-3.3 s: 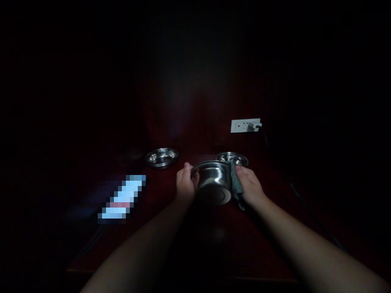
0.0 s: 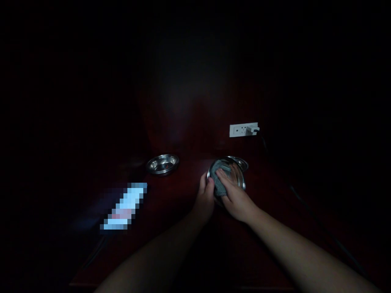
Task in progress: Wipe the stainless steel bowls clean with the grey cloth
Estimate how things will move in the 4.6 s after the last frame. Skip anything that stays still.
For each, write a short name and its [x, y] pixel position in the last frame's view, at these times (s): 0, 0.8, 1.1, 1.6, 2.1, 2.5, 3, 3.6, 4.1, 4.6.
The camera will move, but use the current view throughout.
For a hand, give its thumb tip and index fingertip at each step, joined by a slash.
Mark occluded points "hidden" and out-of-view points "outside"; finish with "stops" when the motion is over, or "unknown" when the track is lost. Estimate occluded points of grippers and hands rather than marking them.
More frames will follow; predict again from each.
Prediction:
deep stainless steel bowl: [226, 180] [216, 174] [214, 171] [214, 171] [213, 171] [216, 171] [217, 176] [217, 176] [219, 181] [224, 182]
grey cloth: [220, 177] [219, 193] [215, 200] [217, 195] [217, 192] [221, 185] [233, 174] [219, 196] [234, 177] [220, 185]
left hand: [211, 177]/[213, 171] [204, 176]/[201, 167] [199, 173]/[197, 166] [201, 173]/[198, 166] [200, 173]/[198, 167] [202, 173]/[201, 166] [203, 173]/[202, 167] [203, 174]/[203, 169] [204, 174]/[209, 171] [208, 176]/[214, 172]
right hand: [223, 193]/[215, 170] [222, 205]/[210, 191] [214, 218]/[203, 185] [223, 203]/[204, 188] [216, 202]/[207, 193] [225, 178]/[219, 177] [243, 162]/[238, 165] [216, 203]/[205, 188] [246, 163]/[244, 164] [223, 198]/[207, 183]

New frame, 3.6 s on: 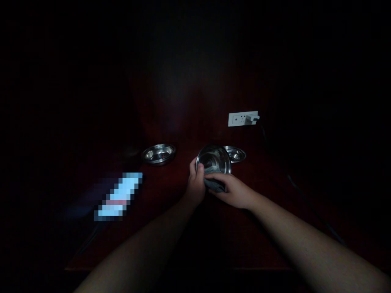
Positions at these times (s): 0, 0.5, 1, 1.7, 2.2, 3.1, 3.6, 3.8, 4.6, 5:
deep stainless steel bowl: [213, 165] [215, 171] [220, 171] [216, 169] [214, 168] [216, 169] [214, 168] [214, 168] [215, 169] [222, 170]
grey cloth: [214, 184] [230, 166] [216, 174] [219, 174] [216, 181] [218, 171] [217, 176] [215, 176] [213, 180] [217, 173]
left hand: [198, 163]/[199, 158] [200, 163]/[205, 161] [204, 164]/[210, 161] [204, 165]/[207, 159] [200, 163]/[203, 158] [201, 163]/[205, 159] [200, 164]/[203, 159] [200, 164]/[203, 159] [199, 163]/[204, 159] [204, 164]/[212, 161]
right hand: [211, 191]/[201, 177] [243, 152]/[241, 153] [219, 186]/[202, 172] [224, 185]/[217, 186] [219, 189]/[210, 187] [228, 184]/[209, 174] [224, 188]/[213, 187] [223, 189]/[213, 190] [216, 187]/[204, 184] [220, 185]/[204, 170]

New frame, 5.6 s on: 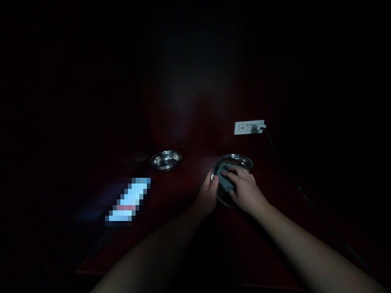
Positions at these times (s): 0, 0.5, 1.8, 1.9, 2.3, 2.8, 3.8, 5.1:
deep stainless steel bowl: [233, 181] [232, 183] [223, 177] stops
grey cloth: [225, 178] [226, 179] [224, 185] [224, 185] [224, 187] [224, 188] stops
left hand: [216, 174]/[222, 166] [217, 174]/[223, 167] [211, 174]/[212, 164] stops
right hand: [233, 189]/[221, 173] [234, 190]/[219, 171] [229, 196]/[219, 192] [228, 197]/[219, 193] [228, 199]/[219, 197] [226, 199]/[218, 200] [222, 198]/[217, 201] [221, 198]/[218, 200]

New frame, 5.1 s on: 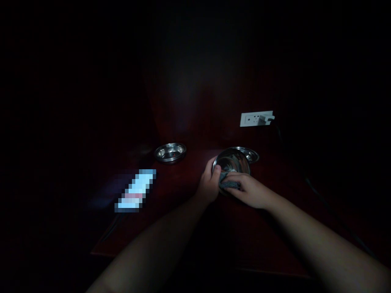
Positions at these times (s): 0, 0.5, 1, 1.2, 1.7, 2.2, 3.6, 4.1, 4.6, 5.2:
right hand: [226, 189]/[223, 191] [226, 189]/[220, 188] [225, 188]/[221, 187] [226, 189]/[221, 187] [226, 190]/[219, 184] [226, 190]/[219, 184] [227, 190]/[219, 178] [227, 188]/[218, 170] [228, 188]/[217, 170] [230, 190]/[219, 166]

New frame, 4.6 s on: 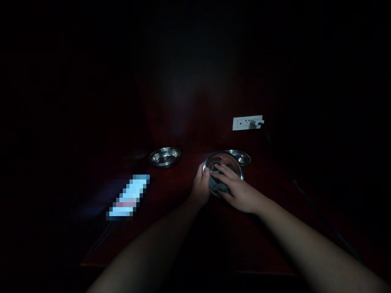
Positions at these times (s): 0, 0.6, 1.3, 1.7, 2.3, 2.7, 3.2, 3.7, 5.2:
right hand: [221, 191]/[210, 174] [223, 193]/[212, 170] [223, 188]/[211, 180] [219, 192]/[210, 182] [219, 193]/[213, 192] stops

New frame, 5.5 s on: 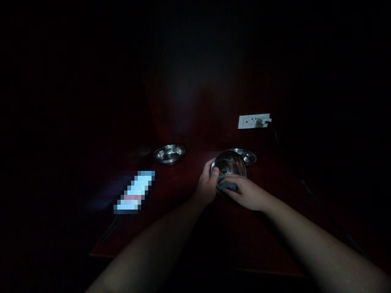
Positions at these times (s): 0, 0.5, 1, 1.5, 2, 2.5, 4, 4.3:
grey cloth: [227, 184] [225, 175] [225, 175] [225, 177] [227, 182] [227, 178] stops
left hand: [216, 168]/[217, 160] [217, 168]/[215, 159] [222, 179]/[217, 159] [220, 176]/[216, 159] [218, 172]/[214, 159] stops
right hand: [224, 190]/[218, 191] [232, 186]/[215, 174] [230, 185]/[218, 178] [229, 187]/[219, 183] [227, 189]/[219, 185] stops

